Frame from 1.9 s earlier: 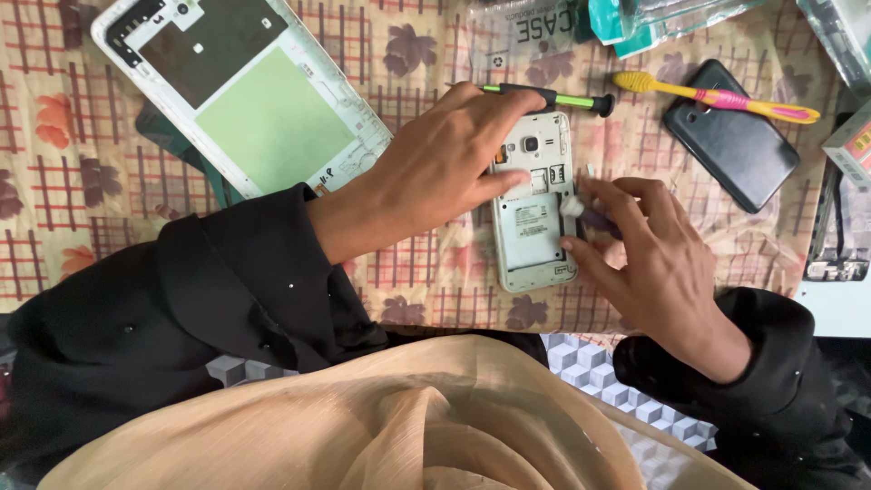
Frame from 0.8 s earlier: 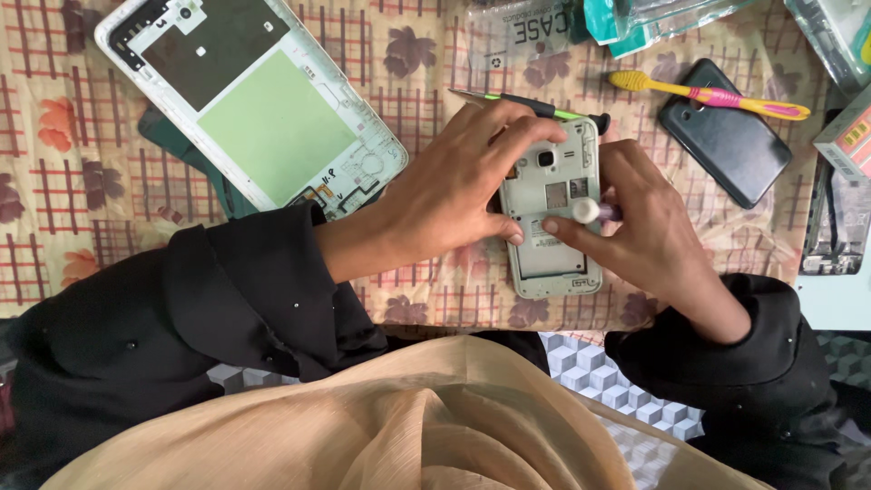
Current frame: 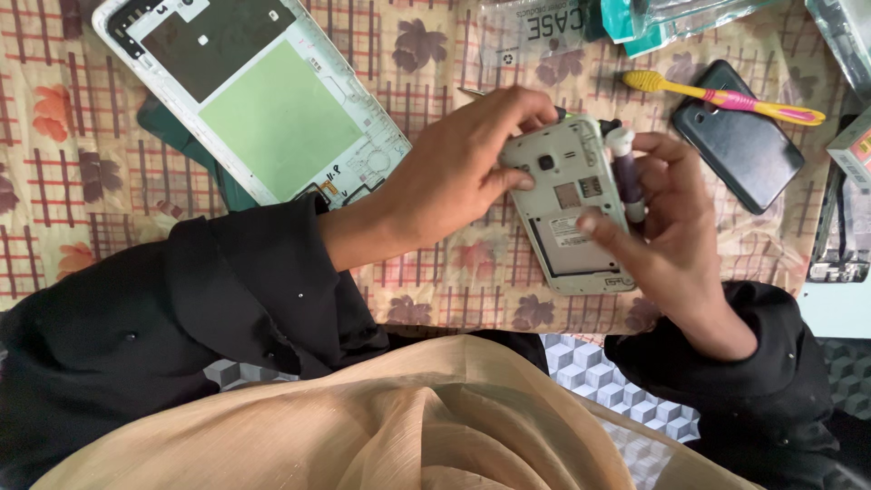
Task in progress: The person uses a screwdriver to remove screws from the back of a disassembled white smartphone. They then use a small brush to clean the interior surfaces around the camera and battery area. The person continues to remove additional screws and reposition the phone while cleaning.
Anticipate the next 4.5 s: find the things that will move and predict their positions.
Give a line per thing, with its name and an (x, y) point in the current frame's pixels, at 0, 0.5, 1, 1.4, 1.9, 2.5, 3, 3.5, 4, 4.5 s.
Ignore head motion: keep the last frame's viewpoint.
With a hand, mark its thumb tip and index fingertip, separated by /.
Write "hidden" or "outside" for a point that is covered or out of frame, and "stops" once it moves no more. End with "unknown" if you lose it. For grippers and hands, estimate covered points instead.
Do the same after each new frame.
white smartphone with back cover removed: (569, 207) (587, 202) (601, 188) (578, 179) (539, 214) (528, 225) stops
purple screwdriver with white cap: (627, 180) (585, 277) (709, 205) (733, 98) (714, 147) (670, 201) (657, 209) (654, 212) (655, 213) (662, 216)
left hand: (542, 178)/(552, 116) (491, 90)/(513, 60) (544, 151)/(564, 128) (539, 159)/(537, 143) (534, 165)/(539, 148) (529, 172)/(519, 162) (526, 171)/(512, 168) stops
right hand: (581, 221)/(627, 148) (574, 251)/(575, 224) (629, 197)/(644, 183) (715, 140)/(723, 94) (637, 163)/(856, 115) (617, 209)/(612, 190) (614, 225)/(599, 208) (613, 226)/(607, 203) (608, 221)/(599, 204) (610, 231)/(596, 214)

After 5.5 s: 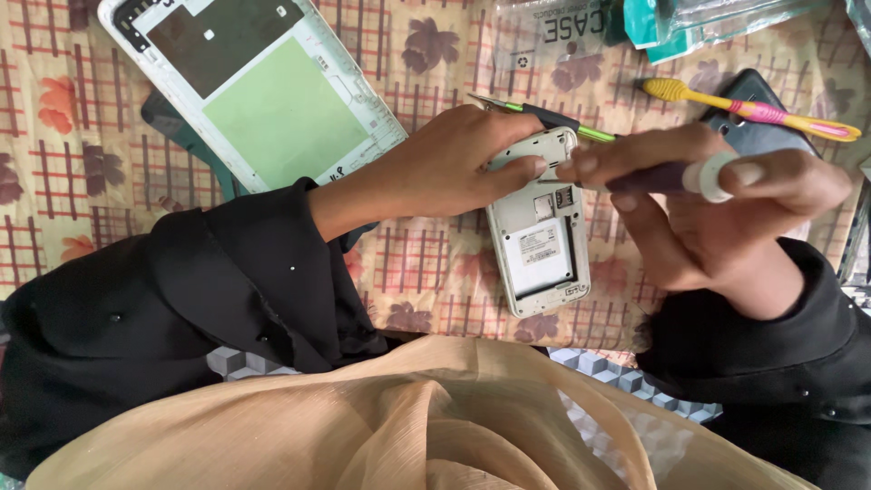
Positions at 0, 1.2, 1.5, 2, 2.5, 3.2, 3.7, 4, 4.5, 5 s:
white smartphone with back cover removed: (538, 222) (537, 218) (538, 218) (537, 219) (538, 219) (595, 174) (569, 207) (577, 201) (597, 173) (694, 125)
purple screwdriver with white cap: (646, 178) (619, 222) (619, 203) (626, 210) (665, 216) (781, 189) (582, 240) (585, 240) (646, 207) hidden
left hand: (536, 166)/(526, 157) (540, 162)/(531, 153) (543, 162)/(522, 161) (546, 170)/(535, 148) (550, 168)/(530, 159) (552, 150)/(573, 121) (490, 215)/(505, 143) (526, 137)/(508, 101) (512, 141)/(515, 114) (508, 141)/(492, 118)
right hand: (635, 188)/(699, 154) (577, 243)/(665, 231) (571, 226)/(658, 202) (575, 218)/(664, 226) (633, 234)/(651, 210) (619, 209)/(656, 153) (574, 236)/(547, 234) (568, 243)/(538, 232) (604, 196)/(598, 194) (720, 151)/(766, 114)

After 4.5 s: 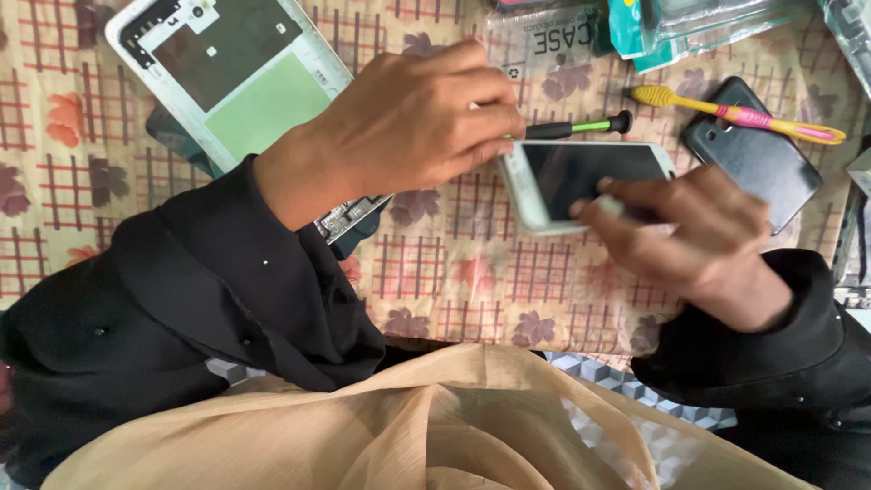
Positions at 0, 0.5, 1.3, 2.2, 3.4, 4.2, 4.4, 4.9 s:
white smartphone with back cover removed: (588, 182) (681, 135) (613, 149) (554, 228) (537, 243) stops
purple screwdriver with white cap: (637, 214) hidden hidden (635, 176) (694, 166) (690, 244) (674, 243) (649, 218)
green and black screwdriver: (550, 131) (547, 143) (505, 57) (504, 72) stops
left hand: (504, 154)/(507, 128) (502, 153)/(487, 132) (439, 30)/outside (537, 228)/(530, 222) (538, 225)/(527, 220) (541, 227)/(503, 234) (536, 228)/(503, 232) (537, 225)/(499, 228)
right hand: (596, 204)/(590, 202) (708, 159)/(749, 123) (635, 156)/(649, 90) (653, 195)/(643, 152) (653, 177)/(781, 122) (610, 231)/(660, 215) (598, 247)/(639, 216) (643, 236)/(703, 213)

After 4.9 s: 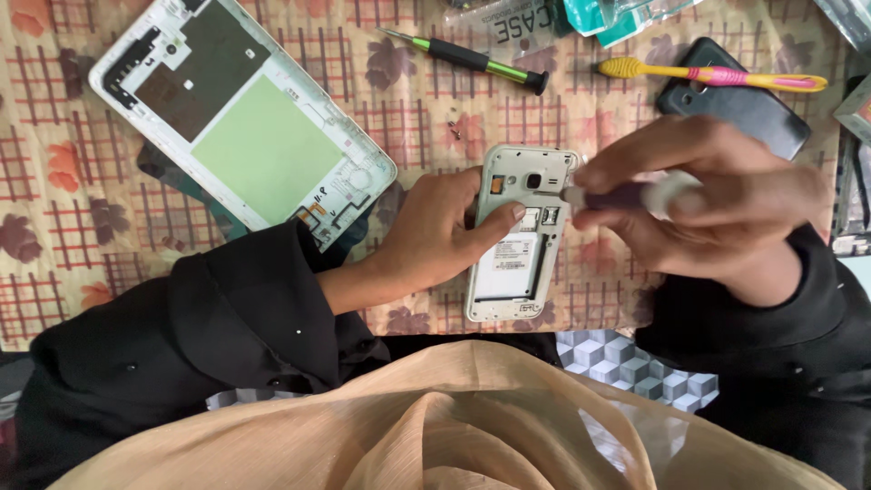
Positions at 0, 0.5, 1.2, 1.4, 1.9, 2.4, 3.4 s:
purple screwdriver with white cap: (619, 197) (636, 201) (642, 222) (621, 232) (627, 237) (632, 209) (631, 209)
left hand: (519, 212)/(484, 218) (521, 218)/(492, 221) (518, 217)/(488, 221) (518, 217)/(489, 220) (519, 220)/(489, 220) (515, 218)/(498, 211) (516, 208)/(504, 200)
right hand: (621, 214)/(665, 189) (617, 215)/(678, 197) (608, 240)/(688, 229) (579, 257)/(665, 232) (582, 238)/(653, 241) (597, 248)/(719, 221) (593, 225)/(677, 209)

